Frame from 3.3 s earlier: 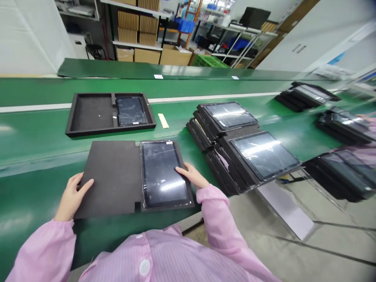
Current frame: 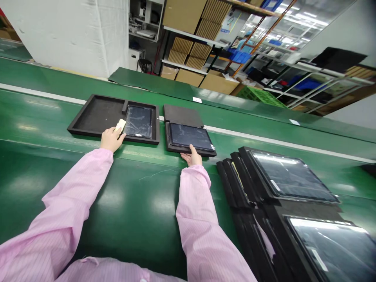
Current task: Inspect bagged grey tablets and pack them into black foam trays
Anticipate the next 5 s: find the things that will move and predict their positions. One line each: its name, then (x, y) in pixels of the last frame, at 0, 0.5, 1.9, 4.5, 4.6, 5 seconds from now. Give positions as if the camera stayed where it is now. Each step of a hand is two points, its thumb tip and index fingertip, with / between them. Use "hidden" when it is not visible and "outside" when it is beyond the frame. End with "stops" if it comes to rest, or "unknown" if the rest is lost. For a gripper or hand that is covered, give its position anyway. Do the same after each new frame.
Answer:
black two-slot foam tray: hidden hidden hidden (57, 222) (57, 220) (35, 215)
bagged grey tablet: hidden hidden hidden (11, 224) (13, 224) outside
bagged grey tablet: hidden hidden outside (101, 218) (101, 214) (68, 219)

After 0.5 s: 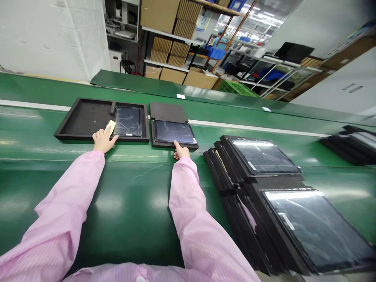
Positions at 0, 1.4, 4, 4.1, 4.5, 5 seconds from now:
black two-slot foam tray: hidden hidden (48, 235) (49, 232) (22, 231) outside
bagged grey tablet: hidden hidden outside outside outside (32, 195)
bagged grey tablet: hidden outside (97, 223) (96, 220) (61, 230) outside

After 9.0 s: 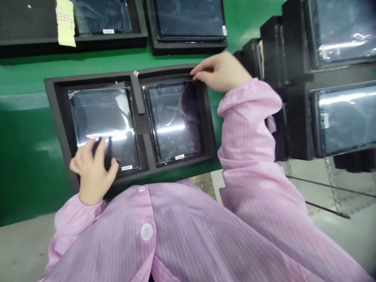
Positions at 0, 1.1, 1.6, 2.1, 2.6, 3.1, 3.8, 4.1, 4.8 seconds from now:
bagged grey tablet: (174, 121) (174, 121) (174, 121) (174, 121) (174, 121) (174, 121) (172, 113) (125, 130) (108, 134)
left hand: (114, 158)/(107, 138) (160, 157)/(171, 150) (168, 156)/(168, 153) (155, 154)/(153, 160) (159, 162)/(163, 157) (160, 150)/(161, 139) (160, 126)/(149, 113) (101, 143)/(98, 123) (83, 131)/(76, 126)
right hand: (198, 75)/(189, 75) (197, 106)/(188, 93) (212, 95)/(204, 86) (240, 95)/(225, 91) (177, 142)/(161, 130) (209, 125)/(223, 97) (194, 121)/(199, 103) (150, 131)/(155, 124) (134, 129)/(137, 124)

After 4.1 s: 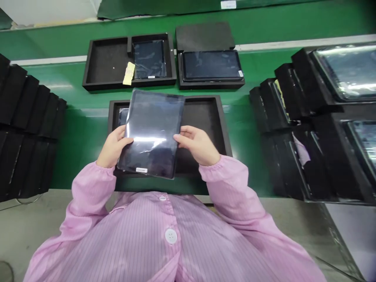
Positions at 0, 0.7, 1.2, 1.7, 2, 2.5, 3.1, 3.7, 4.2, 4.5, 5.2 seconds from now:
bagged grey tablet: (152, 133) (138, 137) (131, 124) (127, 122) (127, 122) (122, 121) (126, 111) (127, 105) (127, 104) (130, 102) (139, 123)
bagged grey tablet: (122, 118) (122, 118) (132, 122) (127, 109) (137, 117) (135, 119) (138, 110) (140, 105) (139, 103) (143, 100) (153, 120)
left hand: (134, 139)/(135, 127) (124, 131)/(119, 128) (116, 126)/(116, 125) (99, 123)/(102, 124) (59, 85)/(104, 88) (87, 50)/(130, 79) (88, 44)/(130, 76) (96, 37)/(131, 73) (95, 37)/(131, 72) (97, 39)/(131, 71) (115, 85)/(129, 97)
right hand: (170, 137)/(174, 133) (157, 138)/(160, 135) (150, 127)/(153, 117) (138, 124)/(146, 112) (133, 148)/(135, 121) (131, 135)/(124, 108) (142, 113)/(125, 98) (130, 122)/(125, 92) (138, 123)/(125, 90) (140, 120)/(130, 90) (130, 145)/(126, 103)

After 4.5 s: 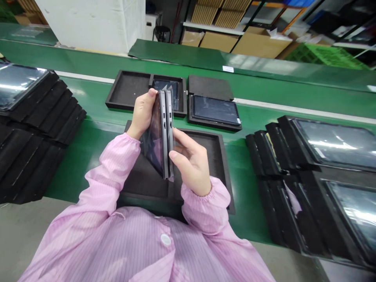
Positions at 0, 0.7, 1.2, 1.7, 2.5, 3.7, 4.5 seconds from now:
bagged grey tablet: (160, 134) (158, 149) (147, 137) (147, 133) (148, 131) (151, 138) (154, 151)
bagged grey tablet: (170, 134) (170, 148) (153, 137) (154, 131) (155, 128) (158, 136) (167, 146)
left hand: (150, 89)/(161, 108) (140, 111)/(148, 122) (136, 78)/(148, 101) (139, 79)/(150, 102) (140, 84)/(151, 101) (139, 86)/(156, 105) (135, 106)/(147, 108)
right hand: (167, 151)/(163, 125) (154, 171)/(157, 135) (157, 181)/(150, 149) (159, 170)/(152, 150) (163, 164)/(153, 147) (160, 163)/(153, 151) (153, 176)/(151, 163)

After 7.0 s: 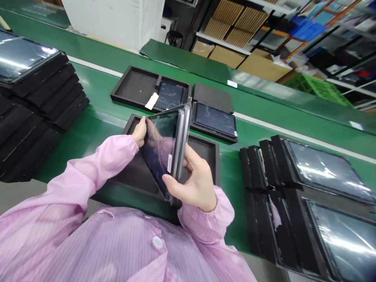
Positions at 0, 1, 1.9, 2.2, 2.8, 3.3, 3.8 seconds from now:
bagged grey tablet: (165, 150) (153, 130) (161, 134) (158, 136) (147, 138) stops
bagged grey tablet: (182, 148) (160, 129) (169, 132) (165, 133) (152, 137) stops
right hand: (162, 176)/(164, 140) (151, 184)/(153, 145) (173, 154)/(165, 145) (190, 128)/(187, 125) (156, 100)/(159, 100) (151, 99)/(153, 98) (149, 104)/(151, 103)

